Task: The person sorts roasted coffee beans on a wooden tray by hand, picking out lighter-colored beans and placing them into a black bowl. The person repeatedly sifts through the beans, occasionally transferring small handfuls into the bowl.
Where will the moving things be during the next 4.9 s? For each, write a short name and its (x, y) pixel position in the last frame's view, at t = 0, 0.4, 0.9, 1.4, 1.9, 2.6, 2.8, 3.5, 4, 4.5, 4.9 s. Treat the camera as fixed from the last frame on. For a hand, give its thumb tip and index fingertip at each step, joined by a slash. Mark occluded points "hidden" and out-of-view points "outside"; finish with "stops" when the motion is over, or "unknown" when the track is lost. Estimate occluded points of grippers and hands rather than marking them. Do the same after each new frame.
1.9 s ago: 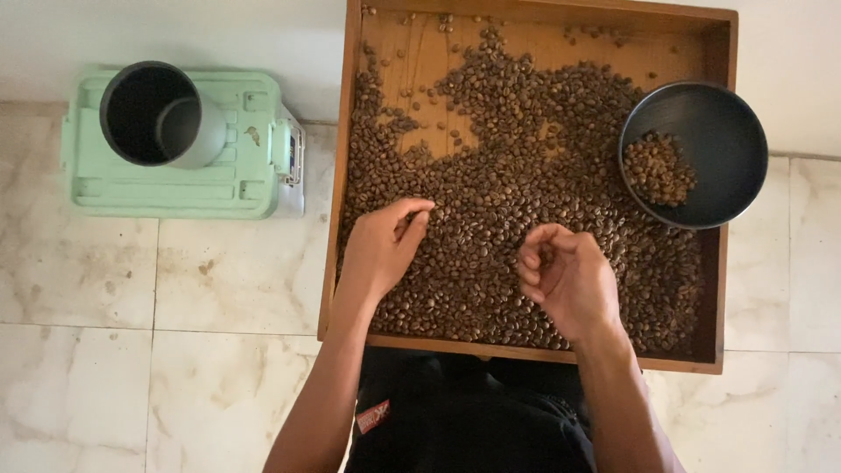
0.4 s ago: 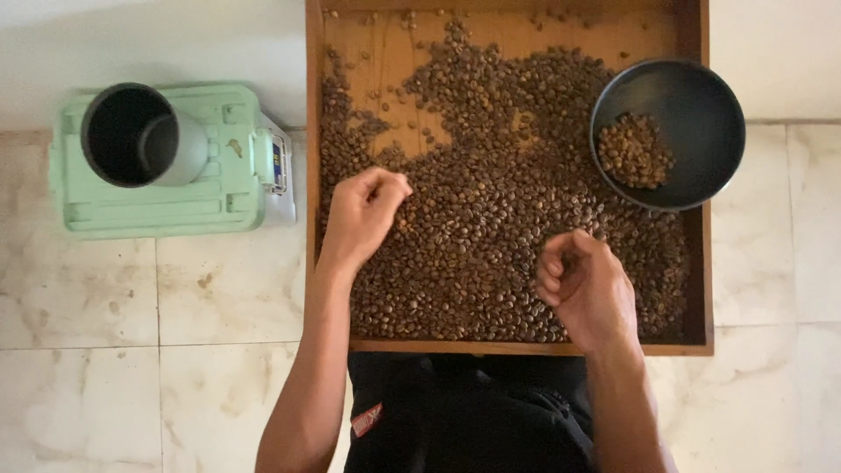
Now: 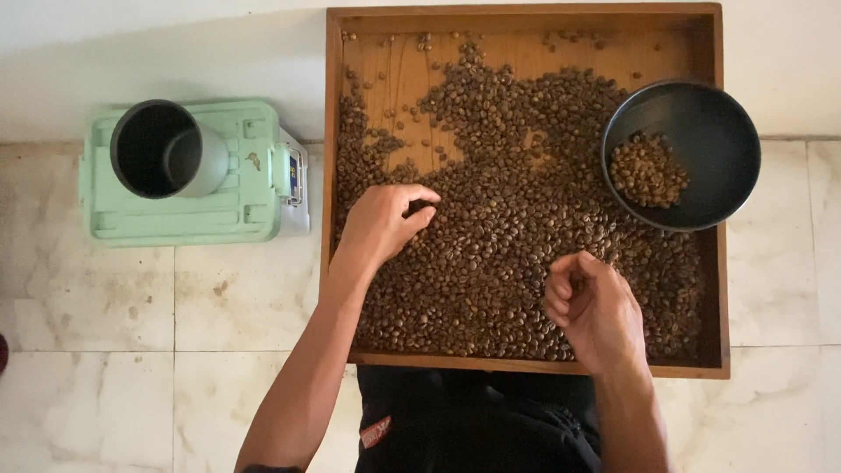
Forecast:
left hand: (428, 205)/(437, 199) (435, 209)/(433, 199) (426, 189)/(429, 192) (485, 273)/(491, 264) (474, 270)/(473, 264) (448, 264)/(458, 262) (460, 269)/(473, 264) (469, 247)/(478, 277) (459, 280)/(464, 285) (460, 304)/(464, 293) (464, 289)/(470, 280)
right hand: (584, 256)/(555, 268) (586, 260)/(555, 270) (543, 228)/(555, 215) (606, 259)/(598, 265) (540, 271)/(532, 265) (535, 266)/(522, 261) (556, 259)/(549, 263) (609, 251)/(589, 295) (541, 292)/(537, 281) (533, 301)/(537, 293) (553, 285)/(538, 296)

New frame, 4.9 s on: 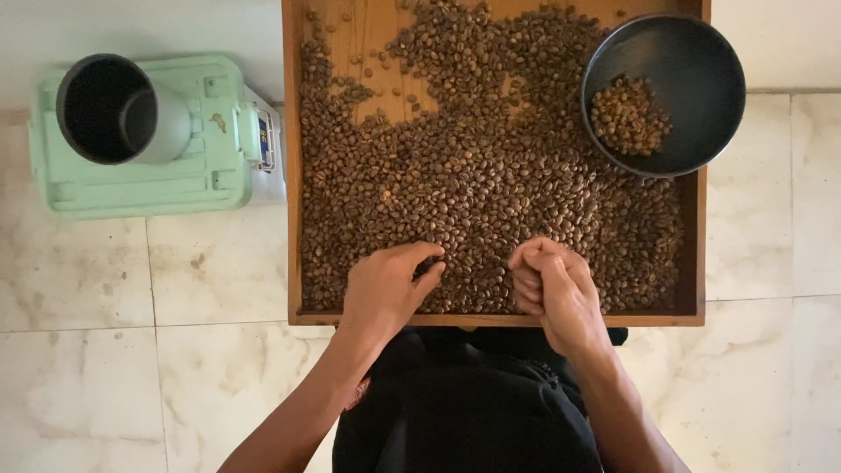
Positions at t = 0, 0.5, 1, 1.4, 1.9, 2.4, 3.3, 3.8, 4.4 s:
left hand: (436, 262)/(443, 251) (346, 221)/(372, 263) (330, 223)/(359, 233) (369, 200)/(381, 194) (398, 198)/(392, 191) (328, 212)/(342, 229) (352, 187)/(370, 187) (392, 157)/(392, 152) (388, 199)/(411, 223)
right hand: (528, 254)/(513, 266) (543, 239)/(525, 265) (490, 221)/(469, 206) (454, 266)/(441, 256) (443, 231)/(434, 223) (454, 212)/(449, 204) (476, 153)/(463, 158) (518, 164)/(507, 181) (441, 224)/(433, 214)

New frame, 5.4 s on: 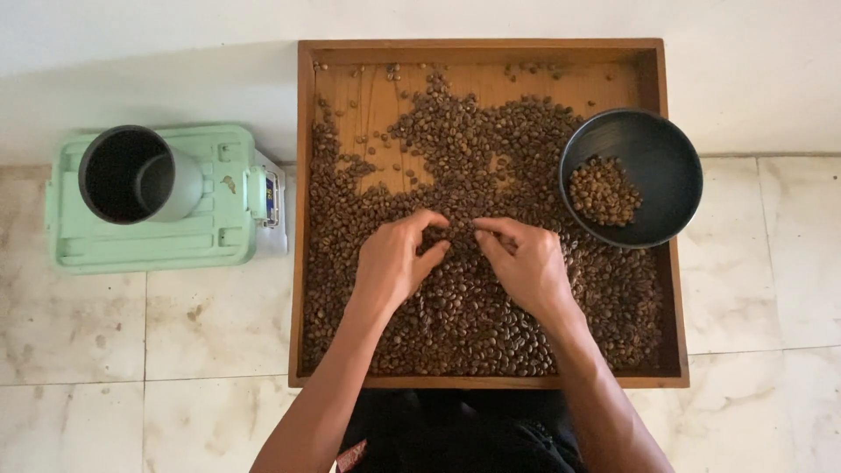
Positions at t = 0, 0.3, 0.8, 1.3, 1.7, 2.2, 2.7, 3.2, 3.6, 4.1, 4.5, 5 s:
small handful of lighter coffee beans: hidden hidden hidden (526, 260) (567, 237) (627, 204) hidden hidden hidden hidden hidden hidden
left hand: (443, 244)/(443, 223) (446, 239)/(449, 224) (450, 236)/(453, 224) (458, 228)/(451, 231) (547, 232)/(561, 250) (615, 198)/(633, 142) (415, 249)/(395, 224) (448, 218)/(461, 213) (347, 273)/(362, 245) (436, 303)/(431, 238) (417, 264)/(415, 216) (398, 181)/(395, 151)
right hand: (484, 235)/(477, 224) (470, 233)/(459, 218) (494, 230)/(488, 226) (539, 226)/(510, 237) (609, 218)/(592, 254) (673, 197)/(652, 172) (555, 257)/(555, 231) (495, 209)/(468, 205) (573, 276)/(563, 257) (452, 313)/(454, 257) (499, 270)/(503, 225) (523, 230)/(534, 198)

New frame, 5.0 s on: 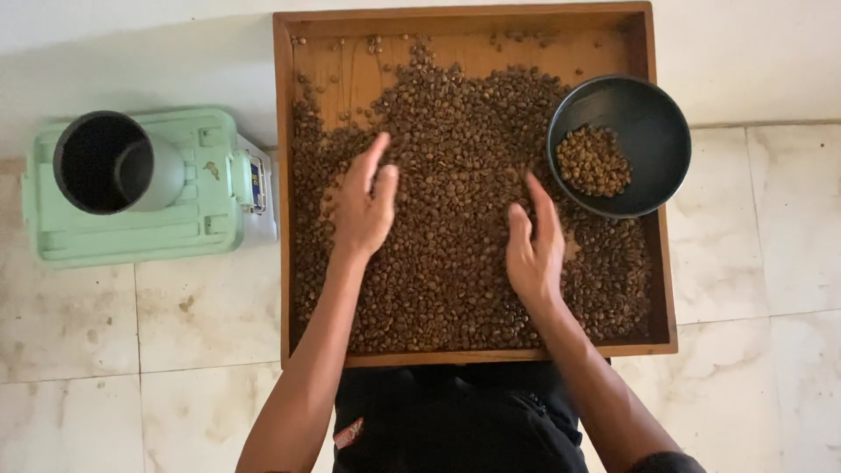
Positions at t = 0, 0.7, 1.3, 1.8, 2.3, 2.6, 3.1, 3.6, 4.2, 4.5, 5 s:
pile of roasted coffee beans: (457, 226) (459, 219) (446, 246) (453, 246) (458, 240) (460, 242) (458, 244) (453, 246) (460, 252) stops
few lighter coffee beans: hidden hidden hidden hidden hidden hidden hidden hidden (501, 210) (528, 230) hidden
left hand: (393, 160)/(387, 130) (440, 257)/(443, 222) (406, 99)/(410, 82) (437, 171)/(457, 148) (456, 264)/(451, 213) (440, 272)/(429, 220) (443, 231)/(431, 181) (407, 228)/(391, 183) (430, 187)/(435, 174) (426, 189)/(432, 183) (362, 196)/(379, 182)
right hand: (520, 206)/(530, 173) (472, 269)/(466, 245) (469, 112)/(487, 90) (458, 169)/(446, 165) (467, 274)/(462, 235) (492, 267)/(486, 235) (483, 263)/(467, 236) (484, 192)/(481, 182) (513, 208)/(501, 200) (536, 202)/(509, 213) (454, 180)/(454, 171)

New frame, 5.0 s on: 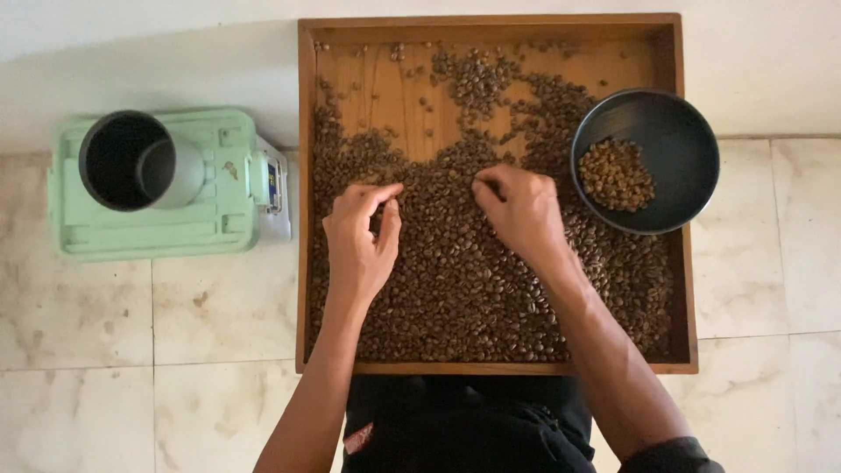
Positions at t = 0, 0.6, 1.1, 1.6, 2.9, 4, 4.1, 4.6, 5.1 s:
left hand: (387, 202)/(404, 189) (463, 262)/(456, 250) (463, 248)/(453, 253) (409, 248)/(417, 283) (414, 259)/(432, 283) (495, 304)/(492, 297) (496, 304)/(490, 296) (463, 286)/(468, 286) (448, 267)/(458, 309)
right hand: (476, 187)/(476, 178) (569, 245)/(562, 286) (589, 272)/(578, 307) (561, 266)/(536, 291) (617, 274)/(605, 267) (567, 311)/(567, 303) (597, 311)/(574, 297) (546, 311)/(540, 302) (562, 314)/(552, 304)

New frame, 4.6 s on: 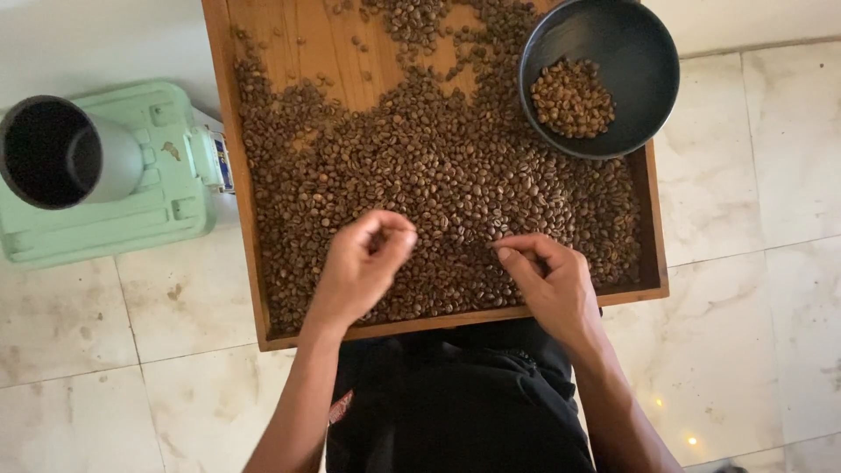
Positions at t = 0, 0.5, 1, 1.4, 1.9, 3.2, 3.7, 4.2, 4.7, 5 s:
left hand: (409, 241)/(416, 240) (391, 223)/(406, 266) (505, 224)/(513, 243) (520, 232)/(517, 230) (531, 232)/(521, 230) (469, 206)/(480, 233) (432, 211)/(449, 241) (444, 225)/(463, 256) (407, 226)/(429, 247) (372, 226)/(393, 260)
right hand: (502, 256)/(496, 248) (518, 257)/(508, 249) (557, 246)/(551, 231) (544, 238)/(538, 224) (582, 248)/(576, 229) (551, 250)/(552, 239) (529, 242)/(536, 235) (566, 244)/(552, 247) (589, 243)/(559, 243) (494, 266)/(496, 248)

